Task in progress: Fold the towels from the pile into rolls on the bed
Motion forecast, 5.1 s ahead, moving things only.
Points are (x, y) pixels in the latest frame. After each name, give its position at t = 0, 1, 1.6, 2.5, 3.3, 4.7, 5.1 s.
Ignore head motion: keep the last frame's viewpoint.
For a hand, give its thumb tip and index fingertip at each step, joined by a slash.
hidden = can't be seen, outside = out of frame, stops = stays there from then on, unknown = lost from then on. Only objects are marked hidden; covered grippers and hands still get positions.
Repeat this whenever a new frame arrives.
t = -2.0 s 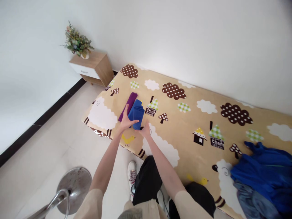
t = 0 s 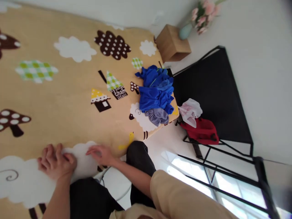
blue towel with white tag: (154, 99) (112, 129) (106, 133) (129, 216) outside outside outside
left hand: (69, 156)/(59, 145) (68, 156)/(60, 147) (69, 157)/(61, 147) outside unknown
right hand: (88, 154)/(83, 153) (68, 157)/(68, 154) (105, 133)/(105, 131) outside outside (139, 194)/(134, 193) (189, 187)/(175, 170)

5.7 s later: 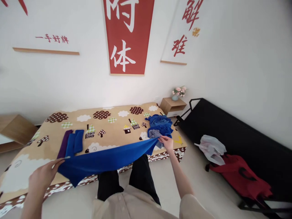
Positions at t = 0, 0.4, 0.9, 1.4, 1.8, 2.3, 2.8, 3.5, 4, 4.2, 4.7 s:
blue towel with white tag: (109, 159) (115, 142) (118, 154) (116, 131) (114, 131) (114, 140) stops
left hand: (64, 161)/(66, 162) (66, 147)/(67, 147) (69, 157)/(71, 159) (77, 131)/(79, 130) (83, 142)/(85, 142) (91, 161)/(91, 160) (90, 163)/(91, 162) (94, 161)/(89, 159) (92, 162)/(89, 160) (92, 163)/(89, 160) (90, 162)/(89, 159)
right hand: (160, 136)/(159, 136) (157, 127)/(156, 127) (157, 139)/(157, 138) (147, 118)/(148, 119) (146, 129)/(146, 129) (147, 144)/(148, 144) (148, 141)/(148, 140) (132, 140)/(134, 136) (124, 150)/(126, 146) (122, 155)/(124, 150) (122, 156)/(124, 151)

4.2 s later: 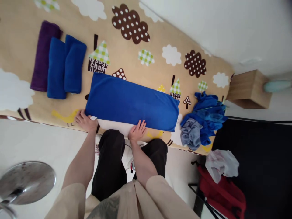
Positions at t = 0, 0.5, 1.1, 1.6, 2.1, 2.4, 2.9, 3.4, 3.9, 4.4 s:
blue towel with white tag: (133, 104) (133, 104) (133, 104) (133, 104) (133, 104) (133, 104) (134, 98) (131, 99) (127, 99) (129, 97)
left hand: (90, 117)/(86, 110) (87, 118)/(87, 110) (123, 105)/(126, 98) (102, 77)/(96, 67) (126, 112)/(129, 103) stops
right hand: (135, 127)/(140, 121) (135, 127)/(140, 121) (135, 128)/(139, 121) (135, 127)/(139, 121) (135, 126)/(140, 120) (135, 126)/(139, 120) (148, 114)/(148, 110) (163, 122)/(163, 121) (175, 133)/(173, 133) (151, 106)/(151, 99)

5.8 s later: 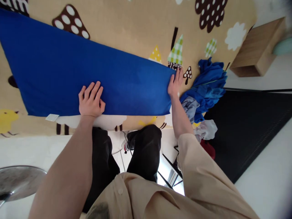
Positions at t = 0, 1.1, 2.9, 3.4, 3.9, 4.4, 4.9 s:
blue towel with white tag: (98, 76) (98, 76) (116, 79) (114, 78) (123, 88) (154, 144) hidden
left hand: (104, 103)/(104, 88) (105, 102)/(104, 88) (125, 113)/(124, 119) (123, 113)/(125, 121) (125, 117)/(124, 126) (105, 194)/(106, 188) unknown
right hand: (173, 75)/(176, 69) (110, 88)/(107, 86) unknown

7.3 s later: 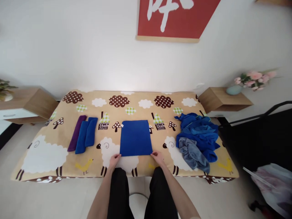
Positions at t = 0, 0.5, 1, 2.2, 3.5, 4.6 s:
left hand: (124, 153)/(122, 156) (121, 156)/(119, 157) (116, 151)/(117, 153) (117, 151)/(117, 153) (127, 121)/(126, 122) (136, 120)/(136, 119)
right hand: (150, 152)/(154, 153) (152, 155)/(156, 157) (151, 151)/(154, 151) (160, 132)/(161, 130) stops

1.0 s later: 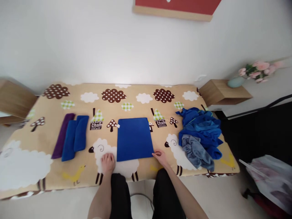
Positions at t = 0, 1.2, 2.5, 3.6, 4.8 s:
left hand: (111, 155)/(112, 157) (112, 155)/(112, 157) (122, 119)/(121, 120) (134, 117)/(133, 116) (116, 147)/(117, 140)
right hand: (152, 153)/(154, 152) (160, 130)/(161, 128) stops

